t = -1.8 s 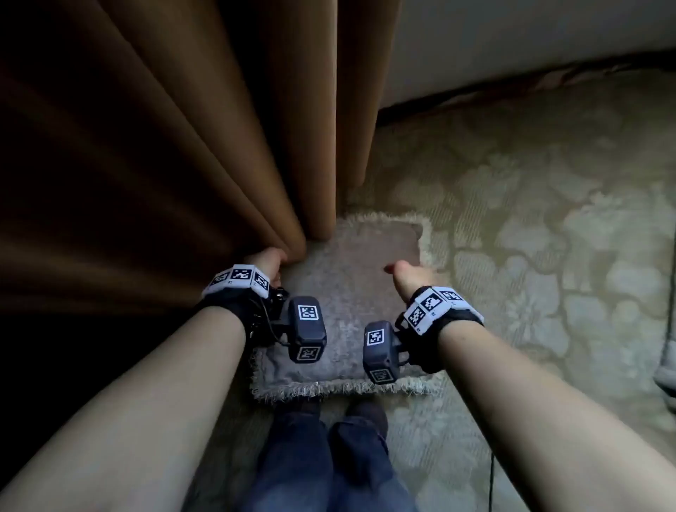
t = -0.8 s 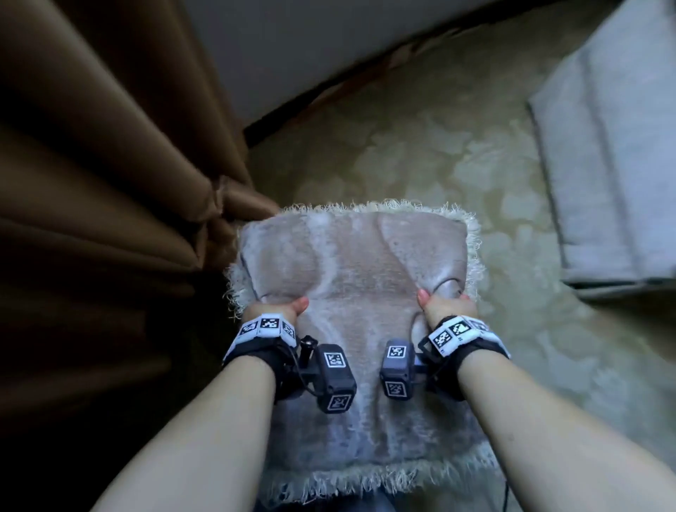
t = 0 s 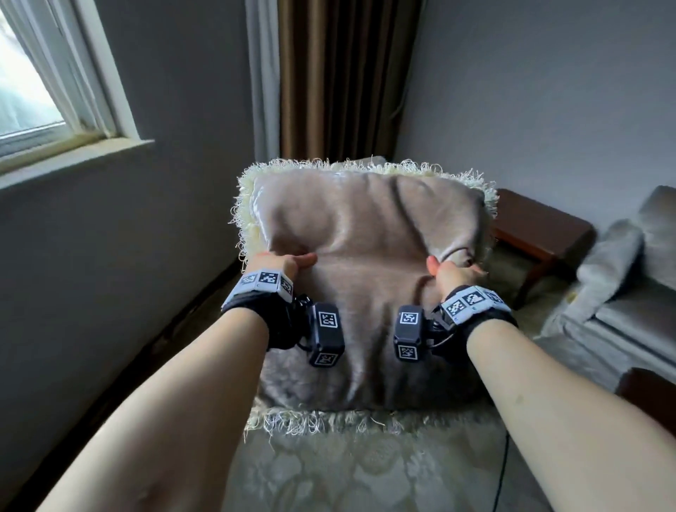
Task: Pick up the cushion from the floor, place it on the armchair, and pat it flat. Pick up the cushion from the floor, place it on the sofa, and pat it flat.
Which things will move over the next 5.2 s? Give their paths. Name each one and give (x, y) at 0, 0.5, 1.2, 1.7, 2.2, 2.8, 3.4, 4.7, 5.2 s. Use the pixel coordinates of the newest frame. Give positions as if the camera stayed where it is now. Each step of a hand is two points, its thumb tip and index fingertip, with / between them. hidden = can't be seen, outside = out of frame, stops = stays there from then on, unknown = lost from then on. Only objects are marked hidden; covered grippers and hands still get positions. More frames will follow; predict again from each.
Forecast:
taupe fringed velvet cushion: (364, 290) (415, 203) (388, 185) (384, 210) (367, 225) (363, 235) (366, 235) hidden hidden
left hand: (318, 251)/(298, 257) (356, 177)/(350, 193) (352, 192)/(347, 203) (358, 204)/(356, 212) (351, 217)/(340, 213) (353, 255)/(341, 253) (379, 257)/(371, 255) (543, 163)/(536, 168) (659, 225)/(652, 230)
right hand: (437, 258)/(456, 271) (464, 175)/(479, 180) (410, 171)/(422, 174) (396, 190)/(397, 190) (366, 216)/(361, 208) (384, 237)/(380, 229) (389, 256)/(387, 250) (571, 171)/(567, 175) outside

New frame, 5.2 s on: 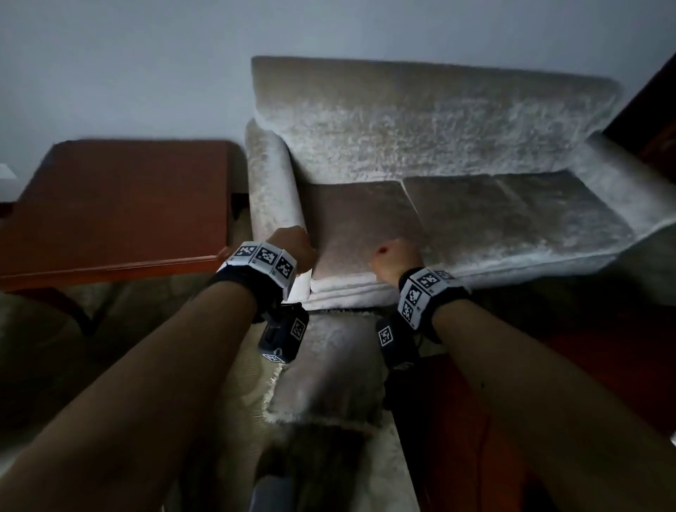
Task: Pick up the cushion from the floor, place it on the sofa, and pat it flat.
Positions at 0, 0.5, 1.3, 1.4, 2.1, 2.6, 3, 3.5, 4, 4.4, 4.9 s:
grey fringed velvet cushion: (330, 367) (330, 367) (336, 367) (334, 363) (357, 273) (388, 152) (382, 106) (354, 130) (343, 131) (344, 139) (341, 143)
left hand: (309, 254)/(306, 263) (309, 295)/(308, 294) unknown
right hand: (379, 260)/(382, 269) (352, 289)/(356, 296) (356, 349)/(360, 355) unknown

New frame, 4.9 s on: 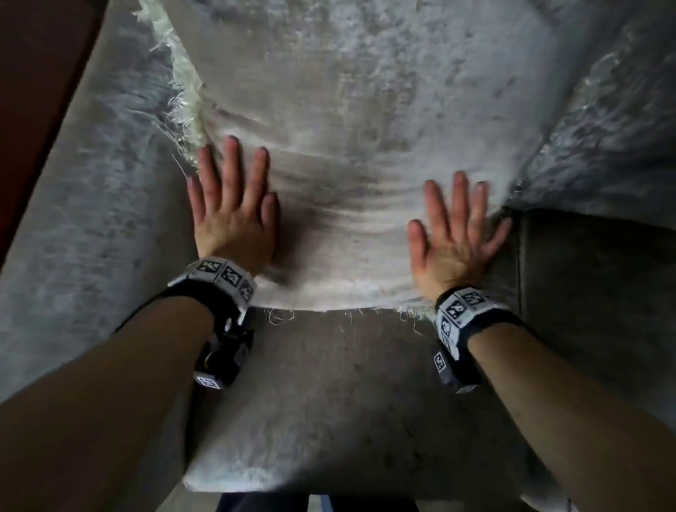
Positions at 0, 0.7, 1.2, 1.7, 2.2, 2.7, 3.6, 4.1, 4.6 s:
grey fringed velvet cushion: (354, 132) (343, 164) stops
left hand: (267, 200)/(255, 155) (365, 173)/(329, 104) outside unknown
right hand: (418, 224)/(436, 185) (455, 222)/(464, 184) unknown

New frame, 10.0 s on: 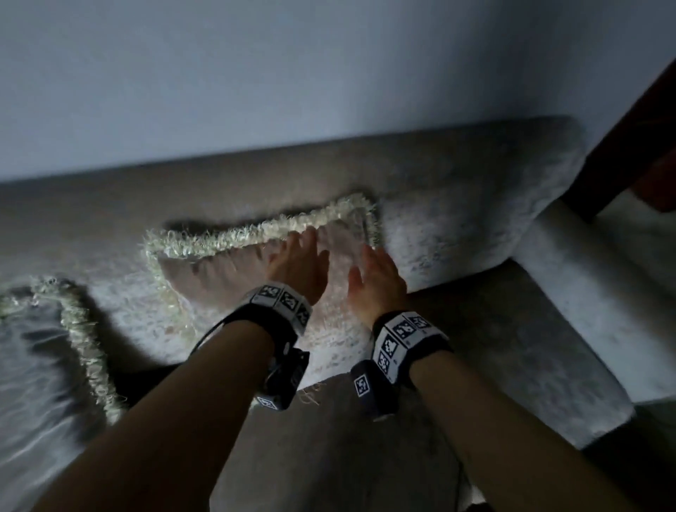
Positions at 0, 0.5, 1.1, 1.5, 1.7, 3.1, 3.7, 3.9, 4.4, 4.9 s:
left hand: (326, 251)/(313, 231) outside outside unknown
right hand: (354, 264)/(363, 240) outside outside unknown

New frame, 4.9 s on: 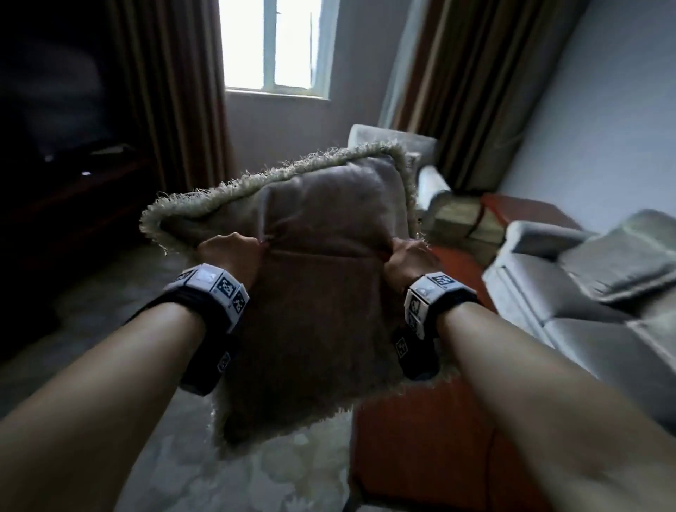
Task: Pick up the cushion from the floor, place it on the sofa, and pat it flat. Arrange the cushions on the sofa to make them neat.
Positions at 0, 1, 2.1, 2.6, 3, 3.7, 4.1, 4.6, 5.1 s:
taupe fringed velvet cushion: (312, 290) outside outside outside outside outside outside outside outside
left hand: (265, 251)/(250, 261) outside outside outside outside outside outside outside outside
right hand: (385, 256)/(385, 253) outside outside outside outside outside outside outside outside

